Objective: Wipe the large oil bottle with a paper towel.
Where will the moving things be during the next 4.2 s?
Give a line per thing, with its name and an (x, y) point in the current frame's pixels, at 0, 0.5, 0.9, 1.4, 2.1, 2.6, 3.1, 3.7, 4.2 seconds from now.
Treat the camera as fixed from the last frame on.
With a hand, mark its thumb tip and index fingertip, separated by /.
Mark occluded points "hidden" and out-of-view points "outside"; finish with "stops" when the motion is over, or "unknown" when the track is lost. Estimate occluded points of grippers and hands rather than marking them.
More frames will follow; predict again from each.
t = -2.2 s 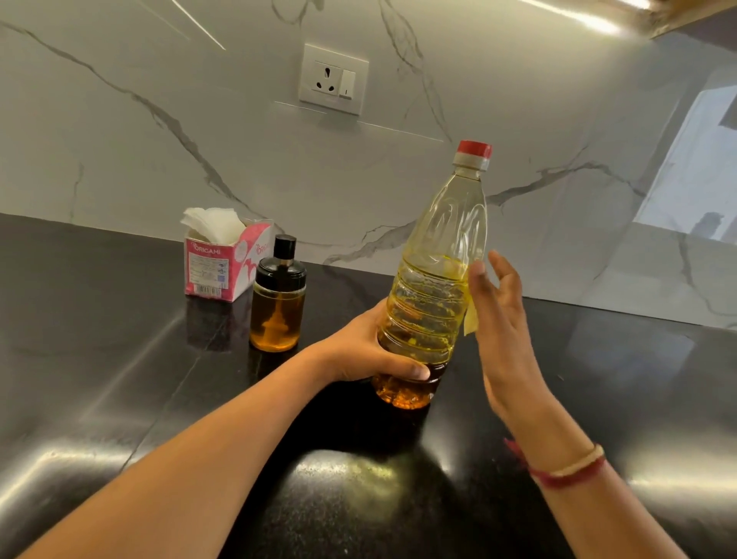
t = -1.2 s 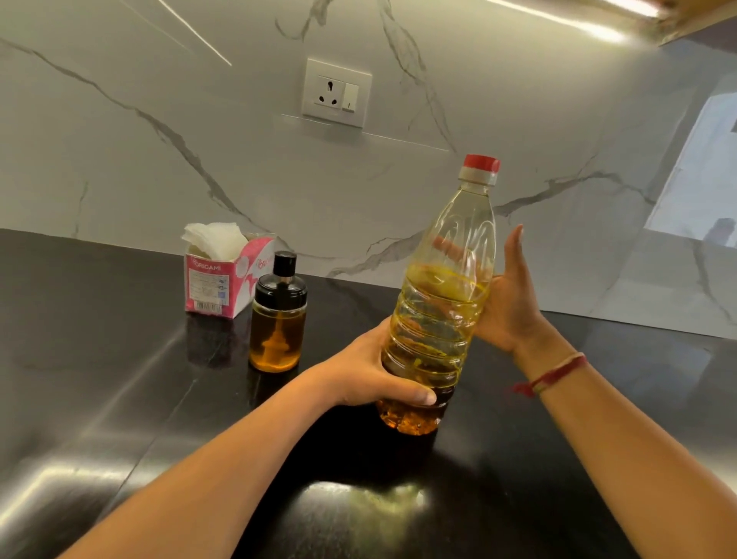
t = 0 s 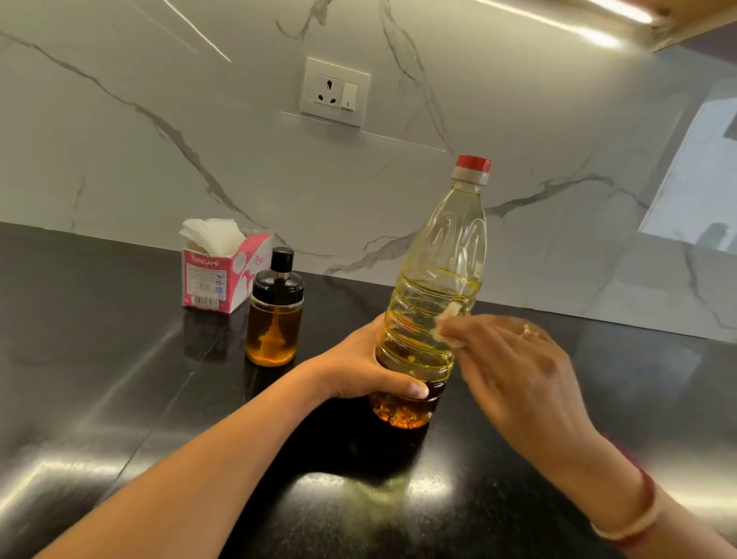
crumpled oil-stained paper towel: (448, 323) (401, 275) (478, 329) (429, 278) (450, 284) (461, 317) (453, 341) (471, 298) (458, 312)
left hand: (425, 391)/(424, 323) (427, 391)/(420, 341) (424, 390)/(424, 322) stops
right hand: (451, 344)/(444, 324) (402, 334)/(394, 311) (469, 305)/(466, 300) (434, 251)/(411, 255) (495, 258)/(446, 256) (488, 305)/(443, 280) (500, 315)/(432, 302) (532, 281)/(444, 275) (508, 291)/(432, 284)

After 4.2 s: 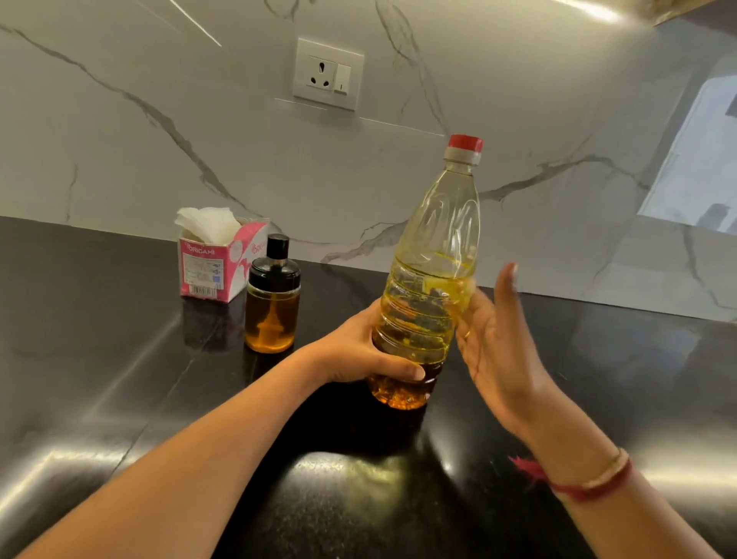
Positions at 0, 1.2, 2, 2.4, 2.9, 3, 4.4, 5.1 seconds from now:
crumpled oil-stained paper towel: (453, 293) (391, 289) (394, 280) (478, 286) (463, 307) (459, 301) (421, 292) (412, 293)
left hand: (419, 372)/(418, 308) (425, 374)/(423, 310) (423, 373)/(406, 291) (418, 371)/(400, 288) (425, 372)/(404, 292) (426, 373)/(406, 294) (415, 364)/(389, 291) (421, 369)/(395, 288)
right hand: (502, 270)/(427, 266) (492, 242)/(399, 269) (487, 234)/(404, 261) (480, 285)/(458, 276) (455, 299)/(461, 298) (455, 285)/(461, 284) (478, 244)/(403, 281) (477, 244)/(399, 276)

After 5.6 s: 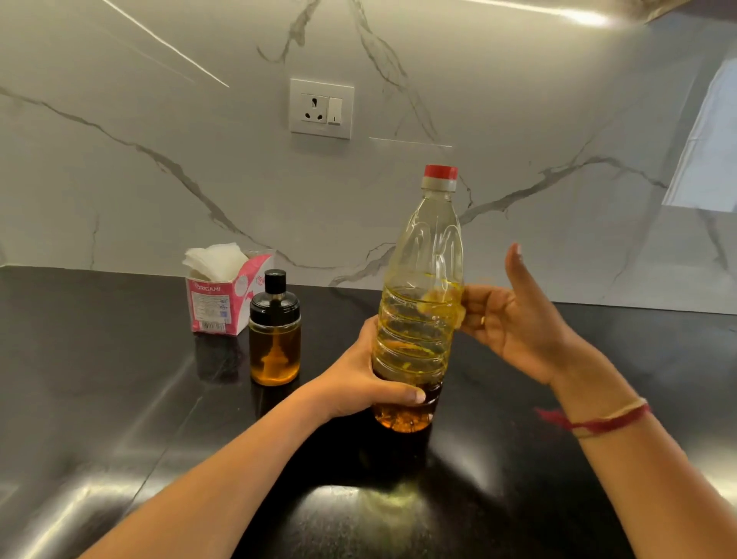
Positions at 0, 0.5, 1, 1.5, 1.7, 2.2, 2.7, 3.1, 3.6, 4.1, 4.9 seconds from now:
crumpled oil-stained paper towel: (444, 305) (449, 326) (419, 306) (381, 302) (396, 251) (369, 298) (374, 303) (378, 308) (400, 286) (419, 351) (430, 303)
left hand: (424, 397)/(402, 318) (422, 396)/(417, 339) (423, 394)/(421, 337) (425, 397)/(419, 339) (422, 399)/(420, 349) (396, 381)/(400, 331) (419, 402)/(413, 342) (408, 387)/(411, 333) (422, 395)/(420, 339) stops
right hand: (509, 249)/(425, 297) (489, 322)/(429, 302) (368, 425)/(408, 306) (407, 410)/(397, 316) (380, 357)/(406, 292) (333, 397)/(381, 345) (334, 328)/(382, 321) (392, 397)/(398, 338) (426, 372)/(402, 294) (429, 430)/(412, 348) (473, 287)/(417, 283)

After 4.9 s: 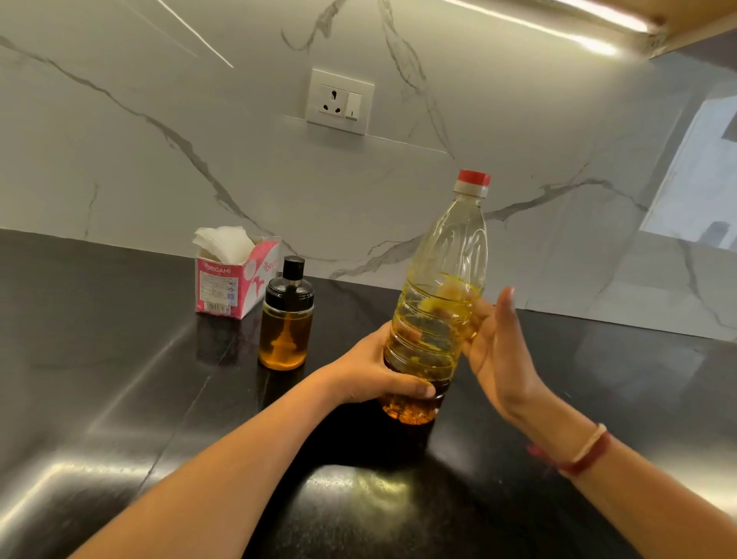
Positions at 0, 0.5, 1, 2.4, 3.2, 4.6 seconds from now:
crumpled oil-stained paper towel: (449, 300) (427, 288) (394, 318) (465, 344) (458, 342) (456, 334)
right hand: (498, 288)/(434, 280) (497, 266)/(417, 279) (484, 270)/(406, 288) (521, 349)/(455, 318) (500, 320)/(442, 316) (521, 305)/(441, 312)

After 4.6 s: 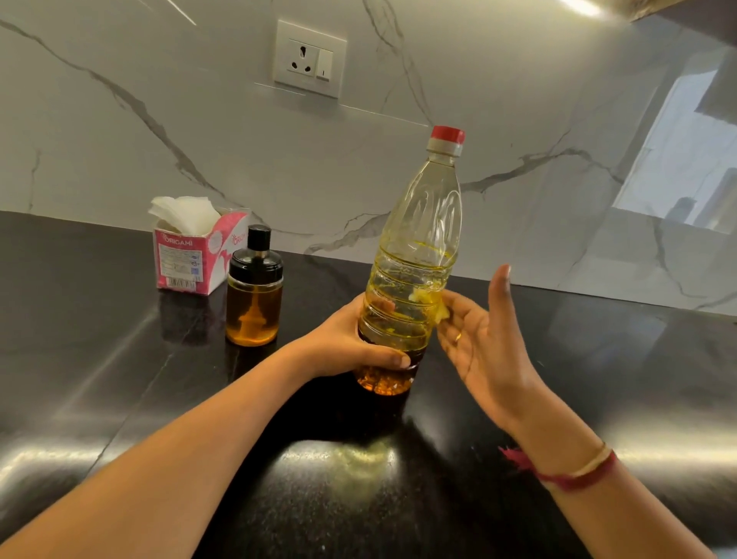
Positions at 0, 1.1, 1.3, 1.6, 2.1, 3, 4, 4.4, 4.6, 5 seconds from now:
crumpled oil-stained paper towel: (430, 303) (401, 289) (407, 302) (408, 314) (384, 294) (402, 314) (414, 313) (410, 277) (363, 304) (352, 298)
left hand: (403, 360)/(402, 303) (407, 364)/(381, 293) (403, 364)/(376, 283) (403, 364)/(375, 284) (404, 363)/(374, 283) (400, 363)/(375, 285) (407, 368)/(377, 283) (348, 273)/(363, 293) (358, 291)/(359, 296) (353, 306)/(356, 297)
right hand: (496, 271)/(415, 282) (471, 258)/(388, 284) (484, 262)/(397, 296) (469, 266)/(387, 309) (461, 247)/(381, 280) (458, 261)/(386, 310) (421, 317)/(410, 313) (416, 282)/(410, 279) (386, 283)/(373, 285) (393, 269)/(370, 280)

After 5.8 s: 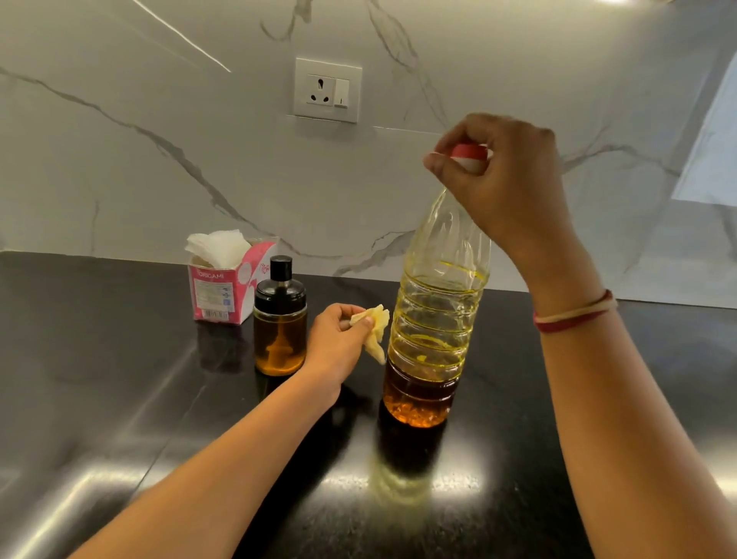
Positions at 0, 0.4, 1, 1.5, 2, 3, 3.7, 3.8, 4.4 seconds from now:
crumpled oil-stained paper towel: (373, 330) (381, 317) (370, 329) (399, 323) (417, 338) (394, 333) (411, 330) (414, 329) (419, 334)
left hand: (369, 314)/(366, 309) (378, 311)/(386, 301) (362, 316)/(361, 319) (389, 312)/(402, 329) (376, 291)/(444, 336) (386, 334)/(386, 327) (394, 301)/(422, 320) (368, 283)/(423, 320) (367, 283)/(435, 334)
right hand: (423, 146)/(435, 144) (415, 140)/(423, 130) (412, 136)/(418, 129) (424, 138)/(430, 132) (446, 143)/(439, 151) stops

